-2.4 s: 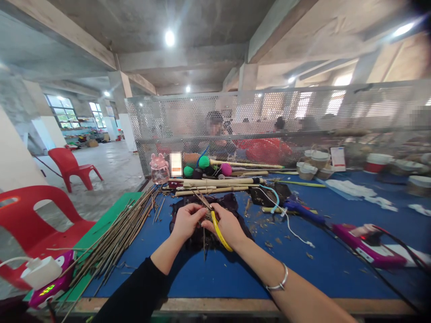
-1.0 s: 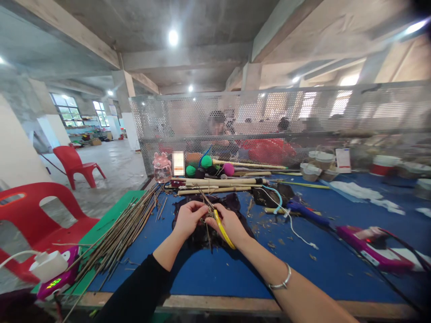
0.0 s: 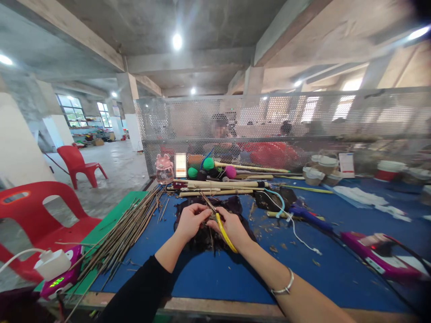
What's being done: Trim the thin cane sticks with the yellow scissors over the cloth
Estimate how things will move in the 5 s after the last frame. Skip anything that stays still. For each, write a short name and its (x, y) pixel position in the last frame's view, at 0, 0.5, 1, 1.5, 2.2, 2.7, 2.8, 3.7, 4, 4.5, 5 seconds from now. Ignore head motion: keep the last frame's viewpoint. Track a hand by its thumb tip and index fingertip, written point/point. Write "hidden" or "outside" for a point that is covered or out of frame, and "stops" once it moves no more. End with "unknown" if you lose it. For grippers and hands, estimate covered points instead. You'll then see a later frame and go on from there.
short bunch of thin cane sticks: (211, 234) (211, 233) (214, 236) (209, 232) (212, 223) stops

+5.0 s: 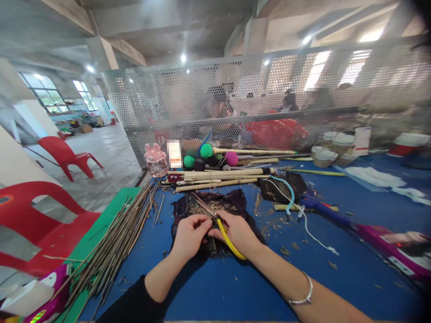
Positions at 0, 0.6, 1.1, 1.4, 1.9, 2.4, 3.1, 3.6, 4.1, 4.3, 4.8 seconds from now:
right hand: (210, 231)/(215, 222) (208, 238)/(212, 214) (208, 239)/(213, 216) (210, 233)/(211, 214) (211, 230)/(215, 219) (208, 234)/(212, 213) (208, 238)/(211, 213) (208, 235)/(211, 219) (206, 237)/(211, 214) stops

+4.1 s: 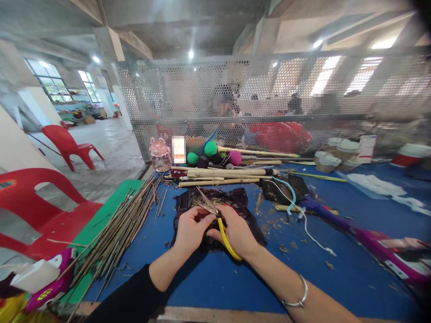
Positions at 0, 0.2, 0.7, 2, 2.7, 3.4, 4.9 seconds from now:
short bunch of thin cane sticks: (212, 219) (212, 218) (210, 216) (212, 217) (209, 215) (211, 216) (205, 211)
left hand: (214, 215)/(214, 214) (214, 215)/(212, 214) (212, 212)/(215, 213) (214, 216)/(216, 212) (213, 214)/(216, 212) (213, 215)/(217, 223) (209, 211)/(212, 216)

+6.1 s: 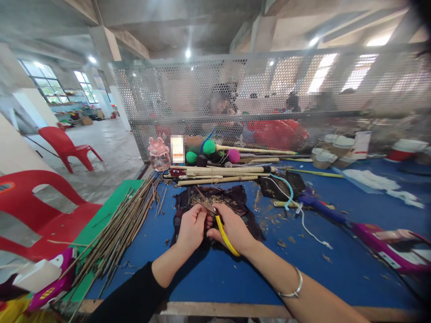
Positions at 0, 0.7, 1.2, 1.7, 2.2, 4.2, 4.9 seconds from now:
yellow and red handled scissors: (218, 218) (219, 216) (218, 219) (218, 218) (229, 202) (275, 245) (284, 240)
long thin cane stick: hidden hidden hidden hidden hidden (196, 256) (224, 278)
left hand: (207, 208)/(211, 213) (205, 205)/(207, 213) (207, 207)/(211, 211) (205, 206)/(209, 215) (201, 206)/(201, 201) (197, 254)/(198, 251) (200, 253)/(196, 237)
right hand: (207, 231)/(211, 208) (209, 225)/(213, 211) (207, 231)/(210, 211) (208, 228)/(213, 218) (222, 210)/(222, 204) (260, 249)/(257, 234) (257, 314)/(249, 314)

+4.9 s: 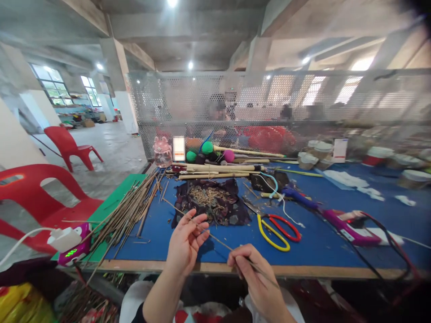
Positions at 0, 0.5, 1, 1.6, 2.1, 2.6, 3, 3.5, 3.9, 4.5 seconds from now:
yellow and red handled scissors: (267, 223) (267, 223) (267, 223) (267, 223) (267, 223) (267, 223) (264, 220) (266, 223) (245, 196) (230, 187)
long thin cane stick: (215, 238) (221, 244) (213, 229) (210, 217) (211, 208) (209, 201) (205, 196) (205, 199) (203, 201) (211, 204)
left hand: (198, 221)/(194, 212) (202, 229)/(198, 224) (207, 239)/(212, 236) (206, 226)/(210, 225) (218, 208)/(216, 213) (216, 196)/(215, 203) (210, 191)/(210, 195) (212, 194)/(208, 199) (208, 192)/(205, 199) (217, 199)/(212, 205)
right hand: (238, 258)/(233, 261) (239, 244)/(238, 246) (225, 214)/(222, 213) (208, 202)/(207, 211) (216, 183)/(212, 187) (215, 190)/(210, 185) (267, 220)/(265, 211) (269, 224)/(268, 216) (237, 199)/(237, 197) (218, 186)/(223, 184)

